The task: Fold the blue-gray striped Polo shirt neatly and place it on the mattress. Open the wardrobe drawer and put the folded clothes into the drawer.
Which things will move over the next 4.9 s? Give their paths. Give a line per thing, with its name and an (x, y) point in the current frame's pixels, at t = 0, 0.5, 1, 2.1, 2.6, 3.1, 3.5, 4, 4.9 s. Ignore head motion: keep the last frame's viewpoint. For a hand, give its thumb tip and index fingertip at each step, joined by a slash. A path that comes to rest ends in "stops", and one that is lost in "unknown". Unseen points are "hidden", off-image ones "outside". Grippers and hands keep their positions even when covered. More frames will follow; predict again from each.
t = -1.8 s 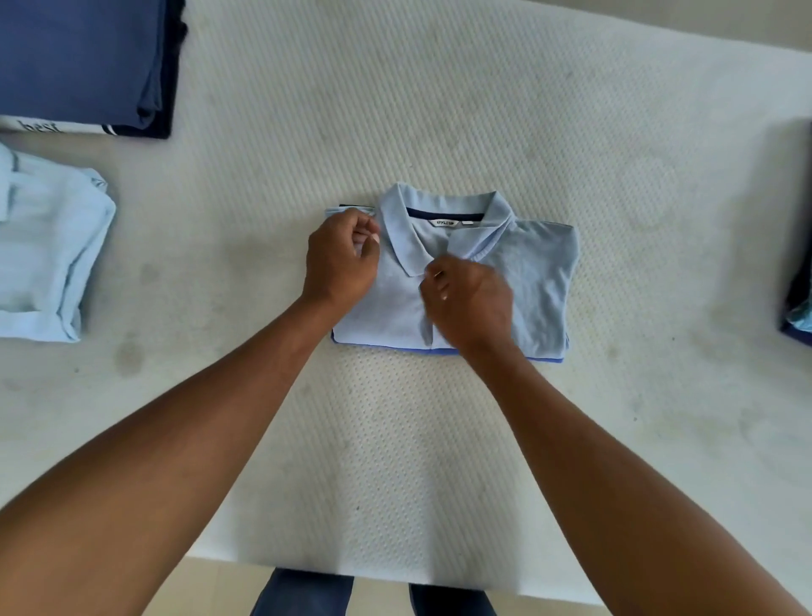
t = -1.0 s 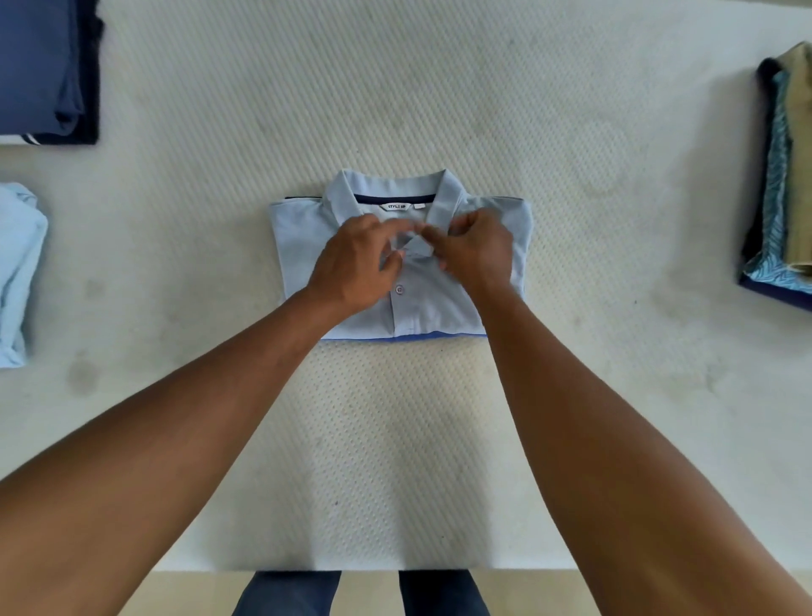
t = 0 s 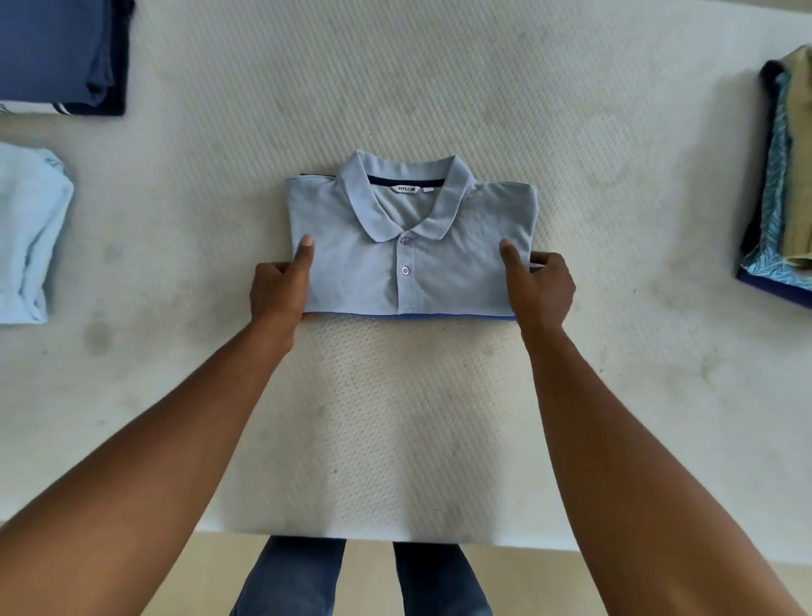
blue-gray polo shirt: (410, 244) (378, 283) (77, 156) outside outside outside outside outside hidden
left hand: (313, 234)/(309, 278) (259, 250)/(260, 254) outside outside outside outside unknown
right hand: (509, 242)/(522, 263) (465, 266)/(471, 272) (203, 125)/(214, 141) outside outside/(27, 5) outside unknown

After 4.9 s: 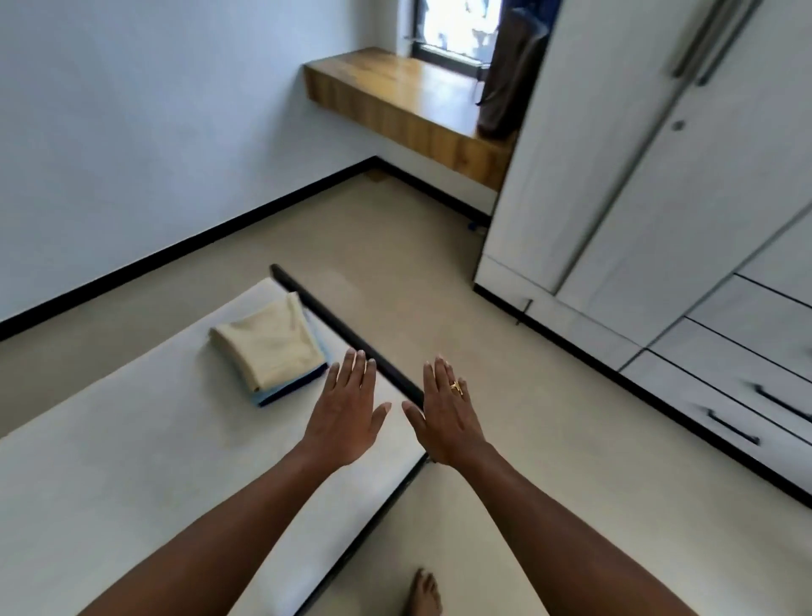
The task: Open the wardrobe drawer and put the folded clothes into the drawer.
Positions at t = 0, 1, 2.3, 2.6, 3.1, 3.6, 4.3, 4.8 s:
white wardrobe drawer with black handle: (755, 324) (755, 324) (755, 324) outside outside outside outside outside
left hand: (401, 400)/(382, 366) outside/(806, 328) outside outside outside outside outside outside
right hand: (422, 394)/(448, 359) outside outside outside outside outside outside outside

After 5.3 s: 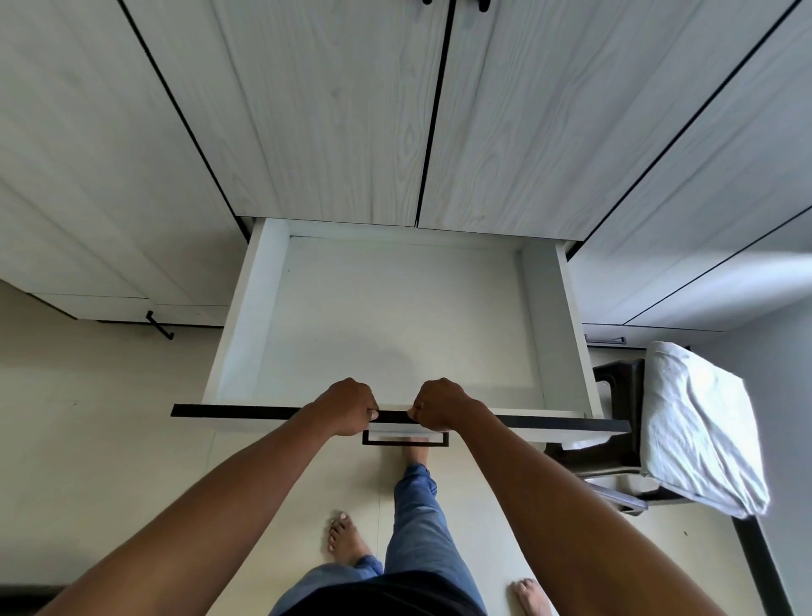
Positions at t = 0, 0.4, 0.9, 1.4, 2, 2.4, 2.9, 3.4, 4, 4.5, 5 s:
white wardrobe drawer with black handle: (403, 330) (401, 349) (408, 354) (332, 332) stops
left hand: (373, 411)/(374, 418) (372, 453)/(369, 460) (368, 463)/(368, 470) (249, 437)/(239, 416) outside outside outside outside outside outside outside
right hand: (410, 409)/(426, 412) (410, 453)/(427, 452) (413, 457)/(436, 454) (295, 423)/(298, 411) outside outside outside outside outside outside outside

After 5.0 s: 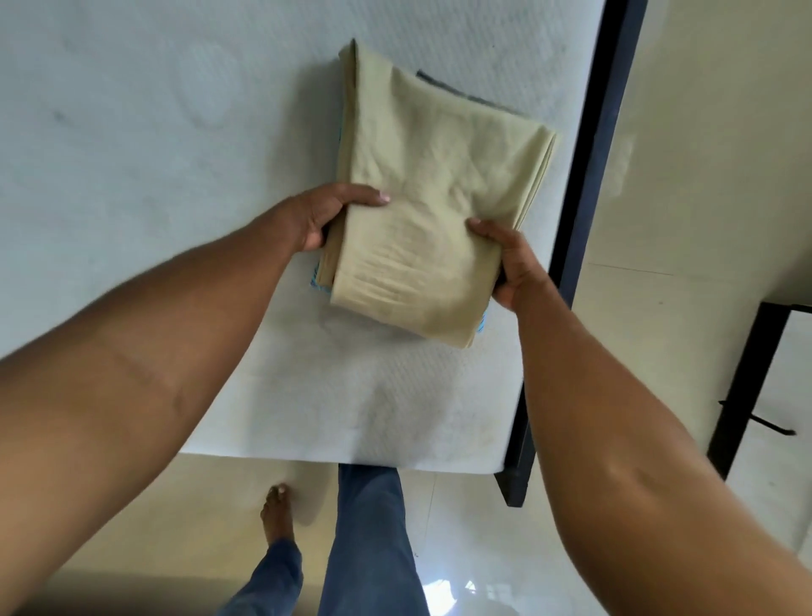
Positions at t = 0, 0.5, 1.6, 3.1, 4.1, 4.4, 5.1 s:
stack of folded clothes with khaki trousers on top: (429, 203) (317, 331) outside outside outside outside outside
left hand: (391, 206)/(392, 211) (240, 326)/(258, 306) unknown
right hand: (464, 230)/(461, 228) (356, 350)/(365, 336) outside outside outside outside outside

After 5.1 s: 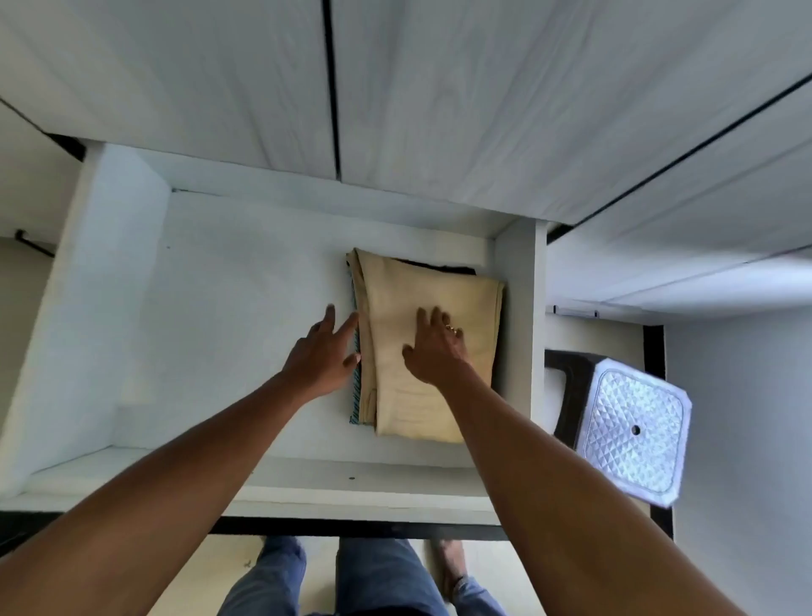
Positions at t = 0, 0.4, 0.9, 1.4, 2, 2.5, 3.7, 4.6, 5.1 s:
left hand: (356, 353)/(351, 308) (89, 417)/(37, 362) outside unknown
right hand: (401, 348)/(417, 309) (130, 394)/(126, 336) outside outside unknown

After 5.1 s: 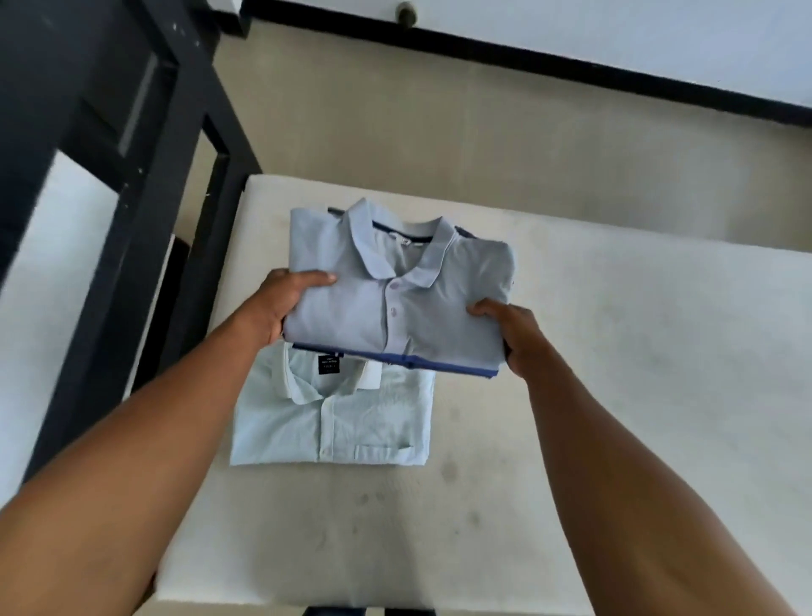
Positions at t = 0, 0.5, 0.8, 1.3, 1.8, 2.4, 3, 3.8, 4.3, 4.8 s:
blue-gray polo shirt: (398, 292) (520, 467) outside outside outside outside outside outside outside outside
stack of folded navy T-shirts: (396, 363) (468, 532) outside outside outside outside outside outside outside outside
left hand: (337, 282)/(330, 282) (462, 463)/(449, 422) outside outside outside outside outside outside outside outside
right hand: (467, 317)/(472, 319) (660, 551)/(643, 508) outside outside outside outside outside outside outside outside

